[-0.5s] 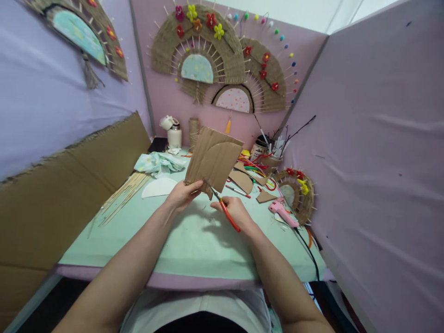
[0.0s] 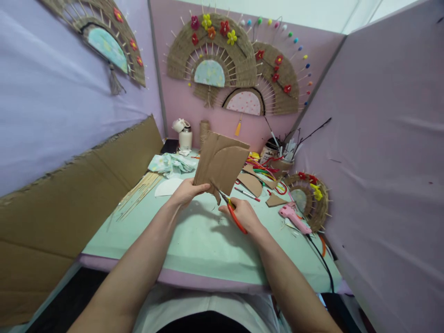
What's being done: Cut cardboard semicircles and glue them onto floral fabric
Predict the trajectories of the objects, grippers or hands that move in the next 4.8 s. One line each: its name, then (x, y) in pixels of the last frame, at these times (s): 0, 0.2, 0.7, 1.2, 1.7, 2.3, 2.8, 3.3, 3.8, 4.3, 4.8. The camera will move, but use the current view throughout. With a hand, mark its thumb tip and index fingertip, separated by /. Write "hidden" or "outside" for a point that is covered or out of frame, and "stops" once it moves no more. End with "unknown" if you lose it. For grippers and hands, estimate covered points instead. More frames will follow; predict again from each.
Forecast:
brown cardboard sheet: (206, 161) (206, 162) (207, 163) (205, 164) (208, 167) (208, 168) (207, 168) (201, 163) (204, 165) (201, 166) (206, 173)
right hand: (219, 206)/(229, 212) (220, 207)/(228, 209) (221, 205)/(230, 212) (221, 206)/(230, 216) (220, 212)/(224, 207) (218, 212)/(228, 214) (219, 209)/(230, 215) (221, 209)/(223, 206) (220, 209)/(230, 215) (219, 208)/(229, 215) (222, 211)/(223, 208)

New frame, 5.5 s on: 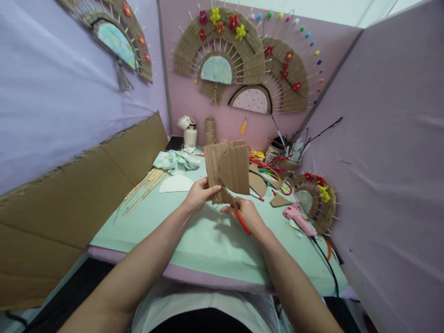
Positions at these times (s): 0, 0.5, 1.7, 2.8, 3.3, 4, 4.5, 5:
red-handled scissors: (236, 208) (233, 206) (238, 213) (232, 209) (232, 204) (266, 182) (307, 121) (266, 175)
brown cardboard sheet: (212, 172) (206, 173) (209, 175) (210, 178) (206, 180) (202, 178) hidden hidden
brown cardboard semicircle: (234, 170) (227, 170) (232, 169) (233, 173) (229, 189) stops
left hand: (223, 187)/(219, 182) (214, 182)/(212, 179) (221, 185)/(217, 182) (218, 185)/(214, 180) (212, 177)/(209, 175) (210, 175)/(205, 176) (305, 332)/(300, 296) (229, 202)/(224, 184)
right hand: (223, 208)/(232, 211) (222, 207)/(232, 211) (223, 211)/(228, 211) (221, 214)/(226, 208) (223, 213)/(230, 205) (253, 180)/(257, 184) (287, 123)/(286, 133) (266, 181)/(268, 177)

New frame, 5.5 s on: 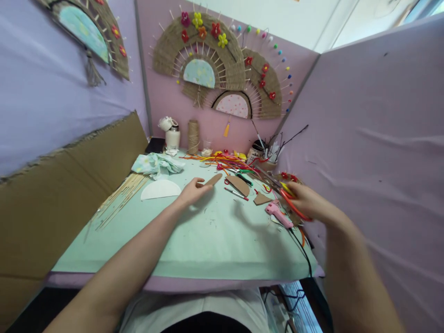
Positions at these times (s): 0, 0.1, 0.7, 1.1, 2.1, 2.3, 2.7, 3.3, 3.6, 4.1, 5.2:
red-handled scissors: (286, 191) (315, 222) (265, 181) (240, 180) (244, 185) (234, 185) (232, 186) (218, 192) stops
brown cardboard semicircle: (212, 181) (208, 179) (213, 178) (213, 178) (224, 168) (211, 174) (203, 171) (194, 169) stops
left hand: (212, 186)/(206, 182) (206, 177)/(206, 179) (198, 172)/(213, 180) (197, 169)/(209, 176) (207, 176)/(205, 176) (202, 173)/(203, 175) (193, 170)/(196, 171) (197, 172)/(195, 169) stops
right hand: (279, 200)/(281, 198) (295, 222)/(295, 220) (250, 177)/(257, 176) (226, 175)/(235, 177) (229, 178)/(236, 181) (221, 182)/(228, 183) (223, 179)/(223, 184) (209, 190)/(212, 196) (211, 190)/(209, 197) (213, 188)/(208, 198) (210, 188)/(212, 201)

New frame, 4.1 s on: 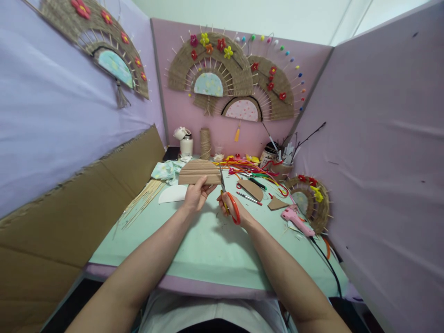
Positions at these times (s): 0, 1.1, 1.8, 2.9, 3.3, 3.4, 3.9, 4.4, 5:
red-handled scissors: (227, 197) (228, 197) (235, 190) (224, 197) stops
brown cardboard semicircle: (200, 173) (201, 174) (204, 174) (202, 183) stops
right hand: (223, 191)/(218, 201) (220, 191)/(223, 204) (230, 183)/(229, 195) (222, 194)/(218, 206) stops

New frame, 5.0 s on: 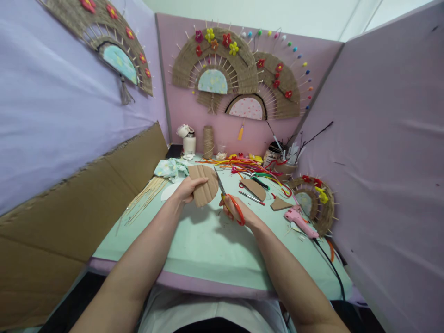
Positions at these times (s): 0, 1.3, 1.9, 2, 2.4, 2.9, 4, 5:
brown cardboard semicircle: (205, 184) (206, 187) (204, 189) (205, 190) (205, 191) (204, 190) (205, 196) (207, 196)
right hand: (223, 193)/(220, 206) (221, 196)/(225, 207) (220, 199)/(227, 207) (220, 200)/(228, 206) (221, 199)/(227, 208) (221, 198)/(226, 209) (225, 200)/(230, 204) (220, 205)/(230, 203)

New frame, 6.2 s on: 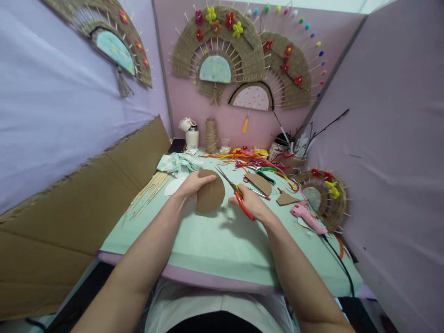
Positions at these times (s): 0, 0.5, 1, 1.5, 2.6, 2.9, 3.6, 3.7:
left hand: (218, 177)/(216, 176) (219, 181)/(218, 179) (219, 182)/(217, 180) (219, 182)/(218, 183) (221, 188)/(220, 189) stops

